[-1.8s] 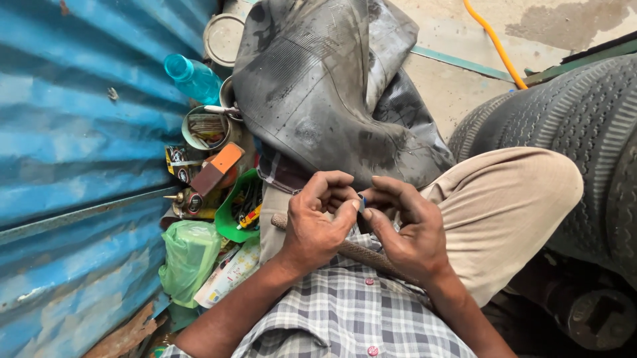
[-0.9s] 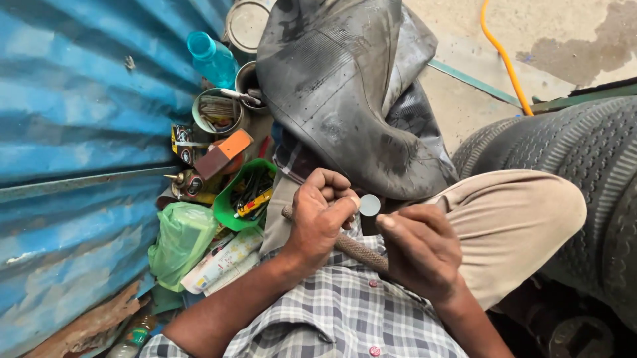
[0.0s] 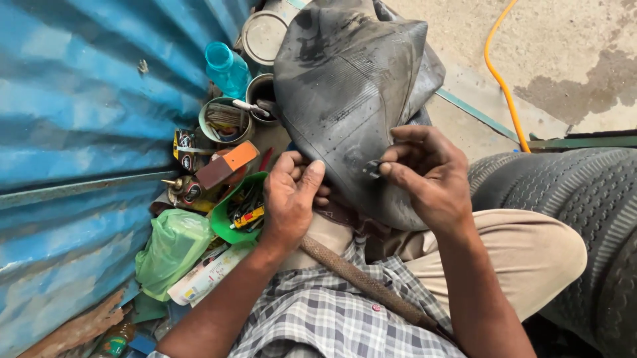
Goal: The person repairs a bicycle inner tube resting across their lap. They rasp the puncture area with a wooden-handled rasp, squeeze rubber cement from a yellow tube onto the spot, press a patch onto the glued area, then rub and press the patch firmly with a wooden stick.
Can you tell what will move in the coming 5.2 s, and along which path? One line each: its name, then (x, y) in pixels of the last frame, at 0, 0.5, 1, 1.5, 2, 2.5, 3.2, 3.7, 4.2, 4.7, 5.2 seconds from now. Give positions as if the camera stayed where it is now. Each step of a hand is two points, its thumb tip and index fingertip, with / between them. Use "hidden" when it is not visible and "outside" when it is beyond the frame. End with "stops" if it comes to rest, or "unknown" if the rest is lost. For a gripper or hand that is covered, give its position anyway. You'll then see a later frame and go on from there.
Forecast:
black rubber inner tube: (353, 104) (352, 104) (352, 104) (353, 103) (362, 100) (371, 102) (366, 106) (366, 107) (379, 106) (399, 111) (416, 93)
small round rubber patch: (372, 168) (359, 161) (355, 159) (353, 162) (350, 152) hidden hidden (350, 151) (358, 150) (355, 145) (408, 73)
left hand: (320, 163)/(320, 163) (321, 163)/(321, 163) (321, 164)/(321, 163) (320, 164)/(318, 167) (317, 150)/(314, 152) (321, 149)/(315, 153) (318, 150)/(314, 152) (318, 150)/(318, 152) (325, 147)/(324, 152) (339, 194)/(336, 178) (436, 121)/(426, 117)
right hand: (390, 167)/(396, 133) (374, 156)/(380, 126) (369, 155)/(375, 124) (366, 155)/(391, 119) (352, 143)/(381, 100) (341, 144)/(385, 99) (335, 143)/(384, 93) (335, 154)/(384, 103) (347, 157)/(393, 111) (473, 163)/(479, 144) (456, 178)/(453, 162)

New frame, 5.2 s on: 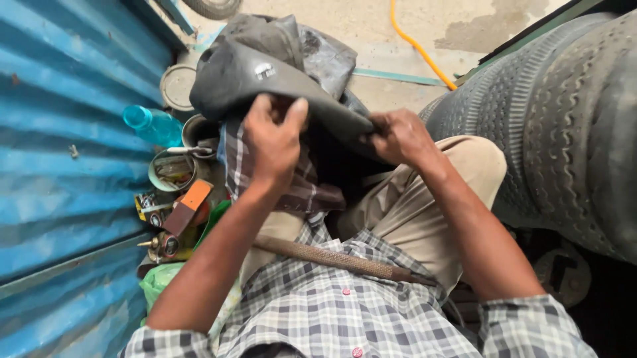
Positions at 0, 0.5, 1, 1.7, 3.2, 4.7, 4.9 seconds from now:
black rubber inner tube: (284, 85) (299, 67) (311, 56) (319, 57) (340, 25) (349, 13) (281, 24)
maroon checked cloth: (289, 184) (289, 184) (289, 184) (289, 184) (289, 184) hidden (253, 104)
tiny wooden sliver: hidden hidden hidden (394, 69) hidden hidden (330, 63)
left hand: (303, 101)/(296, 101) (323, 88)/(312, 68) (289, 39)/outside outside (399, 104)/(385, 103) unknown
right hand: (369, 139)/(361, 127) (379, 96)/(383, 88) (348, 29)/(352, 14) (423, 106)/(415, 108) unknown

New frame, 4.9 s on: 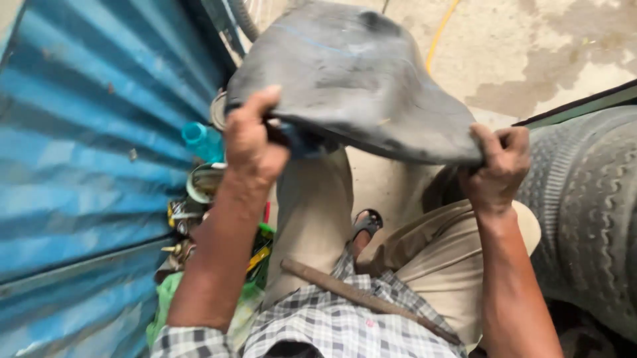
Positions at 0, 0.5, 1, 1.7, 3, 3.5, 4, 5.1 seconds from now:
black rubber inner tube: (348, 85) (384, 85) (373, 106) (340, 143) (327, 139) (329, 138) (330, 129) (337, 143)
maroon checked cloth: (304, 141) (369, 120) (340, 174) (299, 221) (310, 210) (297, 212) (318, 239) (318, 239)
tiny wooden sliver: (384, 121) (397, 137) (412, 154) (342, 197) hidden (311, 183) (319, 178) (312, 212)
left hand: (273, 81)/(273, 67) (368, 43)/(361, 54) (340, 80)/(332, 87) (261, 156)/(265, 145) (261, 164)/(259, 165) (249, 172)/(248, 172) (295, 216)/(294, 202) (281, 211)/(274, 208)
right hand: (463, 146)/(477, 124) (364, 186)/(379, 160) (358, 220)/(348, 202) (325, 254)/(328, 227) (373, 202)/(356, 171) (360, 220)/(351, 182) (372, 206)/(354, 174) (359, 164)/(365, 142)

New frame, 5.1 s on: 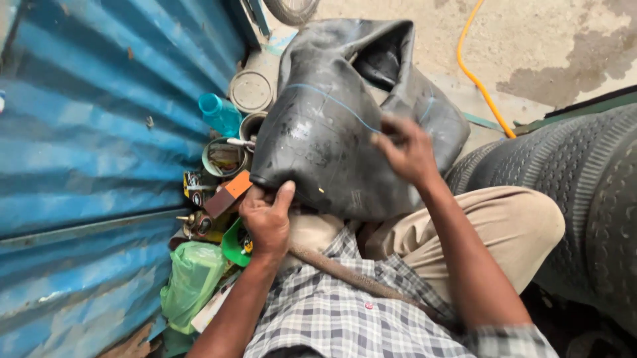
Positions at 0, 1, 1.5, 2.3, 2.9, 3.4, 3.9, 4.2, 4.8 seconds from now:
black rubber inner tube: (353, 119) (353, 124) (344, 125) (355, 119) (373, 114) (373, 114) (356, 112) (350, 116) (341, 114)
maroon checked cloth: (326, 215) (326, 215) (326, 215) (337, 207) (354, 209) (343, 204) (357, 205) (321, 177) (326, 184)
tiny wooden sliver: (320, 189) (332, 167) (328, 171) (347, 165) (349, 159) stops
left hand: (292, 184)/(285, 180) (285, 166)/(296, 170) (292, 176)/(297, 167) (304, 176)/(309, 173) (324, 210)/(329, 200) (300, 200)/(300, 186) (323, 181)/(318, 171) (304, 183)/(304, 168) (299, 174)/(291, 159)
right hand: (373, 144)/(381, 121) (424, 33)/(423, 48) (395, 44)/(404, 63) (362, 217)/(364, 214) (374, 246)/(376, 235) (359, 245)/(354, 224) (391, 206)/(386, 186) (325, 205)/(317, 176) (338, 210)/(332, 184)

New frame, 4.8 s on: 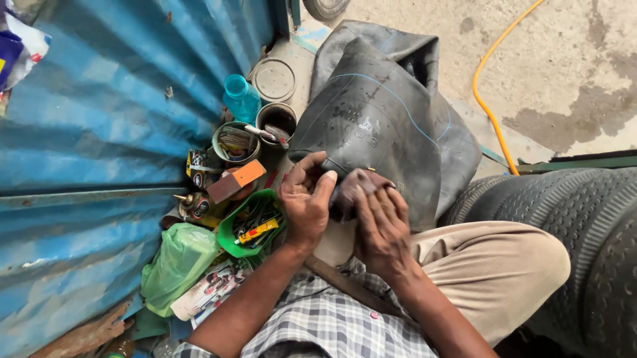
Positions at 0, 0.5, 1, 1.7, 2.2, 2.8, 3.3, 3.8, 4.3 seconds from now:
maroon checked cloth: (358, 189) (361, 201) (354, 175) (358, 195) (362, 208) (372, 192) (360, 194) (352, 207) (376, 243)
right hand: (363, 217)/(366, 190) (374, 224)/(369, 197) (353, 206)/(349, 167) (385, 181)/(376, 153) (382, 221)/(381, 199) (398, 186)/(397, 164) (375, 170)/(393, 135) (376, 198)/(382, 180) (396, 211)/(409, 177)

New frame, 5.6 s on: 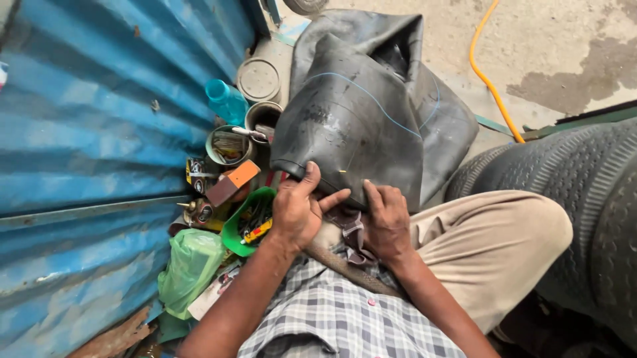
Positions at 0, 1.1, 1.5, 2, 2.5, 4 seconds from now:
black rubber inner tube: (368, 114) (362, 109) (364, 109) (352, 110) (372, 105) (352, 113)
long rusty rasp: (358, 275) (358, 275) (358, 275) (358, 275) (363, 273) (377, 216)
tiny wooden sliver: (342, 170) (359, 162) (428, 148) hidden hidden hidden
left hand: (311, 161)/(324, 158) (315, 158)/(332, 155) (315, 159)/(335, 154) (294, 157)/(316, 149) (341, 172)/(342, 158) (335, 187)/(332, 164)
right hand: (368, 211)/(368, 179) (368, 164)/(373, 162) (423, 141)/(430, 127) (378, 77)/(403, 42) (411, 304)/(417, 283) (409, 271)/(408, 240)

